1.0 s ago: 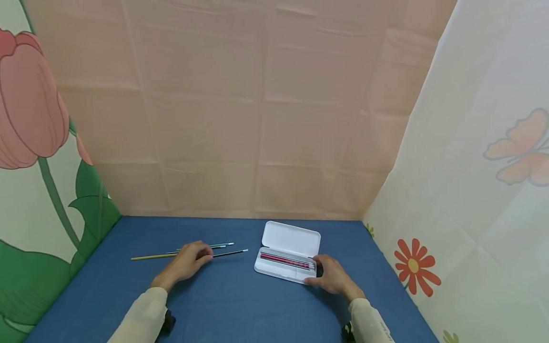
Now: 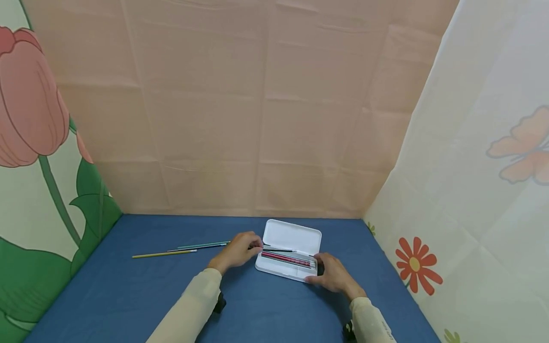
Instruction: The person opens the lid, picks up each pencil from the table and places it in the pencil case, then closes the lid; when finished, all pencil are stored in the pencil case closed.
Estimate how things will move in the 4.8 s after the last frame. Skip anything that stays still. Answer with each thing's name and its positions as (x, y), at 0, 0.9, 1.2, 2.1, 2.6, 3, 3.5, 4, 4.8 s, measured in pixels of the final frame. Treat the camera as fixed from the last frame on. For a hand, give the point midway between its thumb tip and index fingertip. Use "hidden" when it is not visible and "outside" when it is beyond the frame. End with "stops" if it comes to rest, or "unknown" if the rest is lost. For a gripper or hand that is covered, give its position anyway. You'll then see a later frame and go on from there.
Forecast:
black pencil: (271, 250) (287, 258) stops
left hand: (258, 250) (278, 257) (279, 258) (279, 259) (280, 258) (276, 256) (252, 251) (220, 250) (177, 249)

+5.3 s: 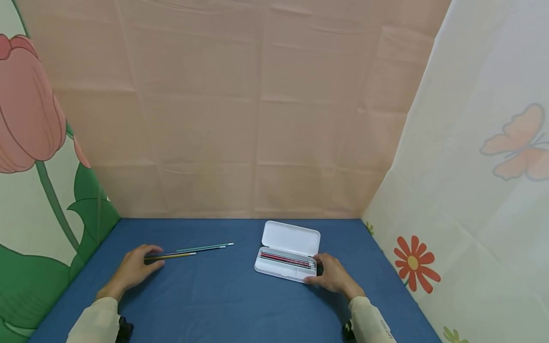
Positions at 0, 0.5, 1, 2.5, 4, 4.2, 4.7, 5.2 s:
yellow pencil: (164, 257) (165, 261) (165, 263) (218, 249) (285, 254) (286, 255) (289, 256) (288, 260)
left hand: (160, 257) (156, 261) (157, 265) (212, 252) (272, 253) (275, 254) (279, 254) (282, 258)

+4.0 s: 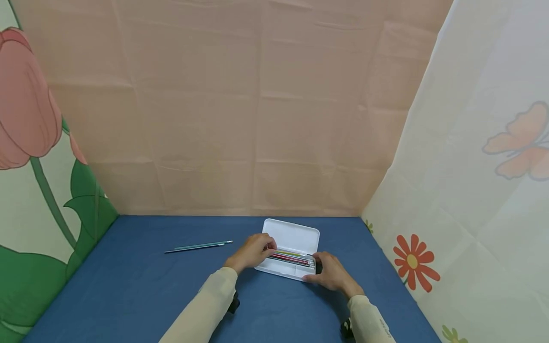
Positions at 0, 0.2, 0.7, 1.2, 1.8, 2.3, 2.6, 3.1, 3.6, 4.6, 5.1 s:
left hand: (271, 251) (274, 252) (278, 252) (281, 256) (281, 257) (280, 257) (277, 253) (265, 248) (246, 244) (188, 250) (182, 253)

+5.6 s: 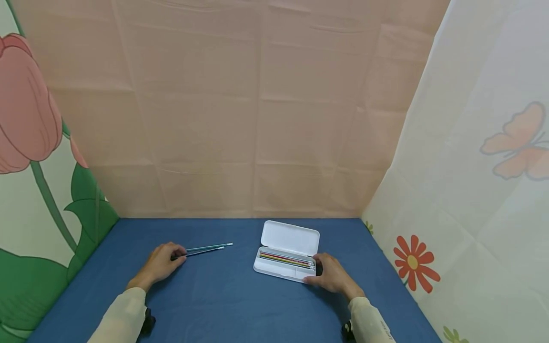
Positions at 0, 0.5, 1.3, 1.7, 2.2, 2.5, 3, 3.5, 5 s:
dark blue pencil: (195, 253) (195, 255) (210, 251) (230, 250) (257, 249) (270, 251) (283, 254) (287, 255) (286, 259)
left hand: (183, 257) (182, 259) (197, 255) (217, 252) (243, 250) (256, 251) (268, 252) (274, 254) (276, 256)

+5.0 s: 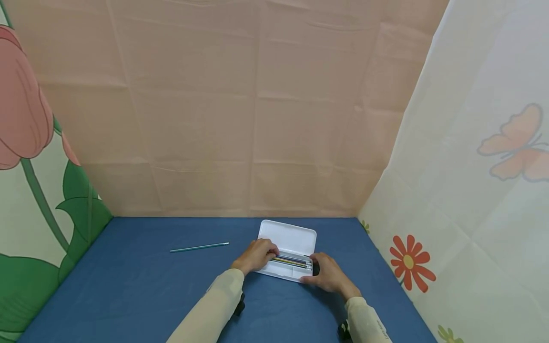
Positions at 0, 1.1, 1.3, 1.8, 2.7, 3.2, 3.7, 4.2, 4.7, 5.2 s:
teal pencil: (199, 247) (199, 247) (199, 247) (199, 247) (199, 247) (199, 249) (200, 251) (201, 253) (212, 248) (233, 245)
left hand: (273, 256) (270, 252) (265, 249) (247, 246) (197, 247) (193, 250) (192, 254) (192, 253) (203, 248) (223, 246)

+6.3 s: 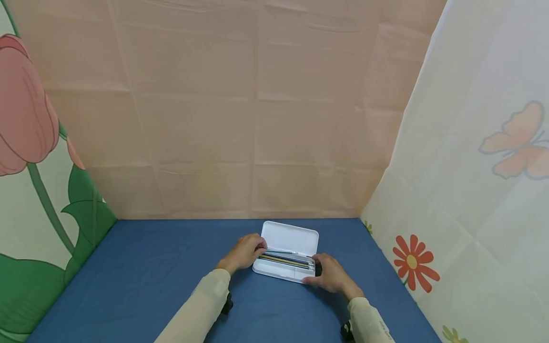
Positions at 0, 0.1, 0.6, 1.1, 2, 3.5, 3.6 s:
teal pencil: (277, 252) (280, 252) (285, 254) stops
left hand: (262, 251) (264, 251) (272, 253) (279, 255) (280, 256) (261, 239) (260, 238)

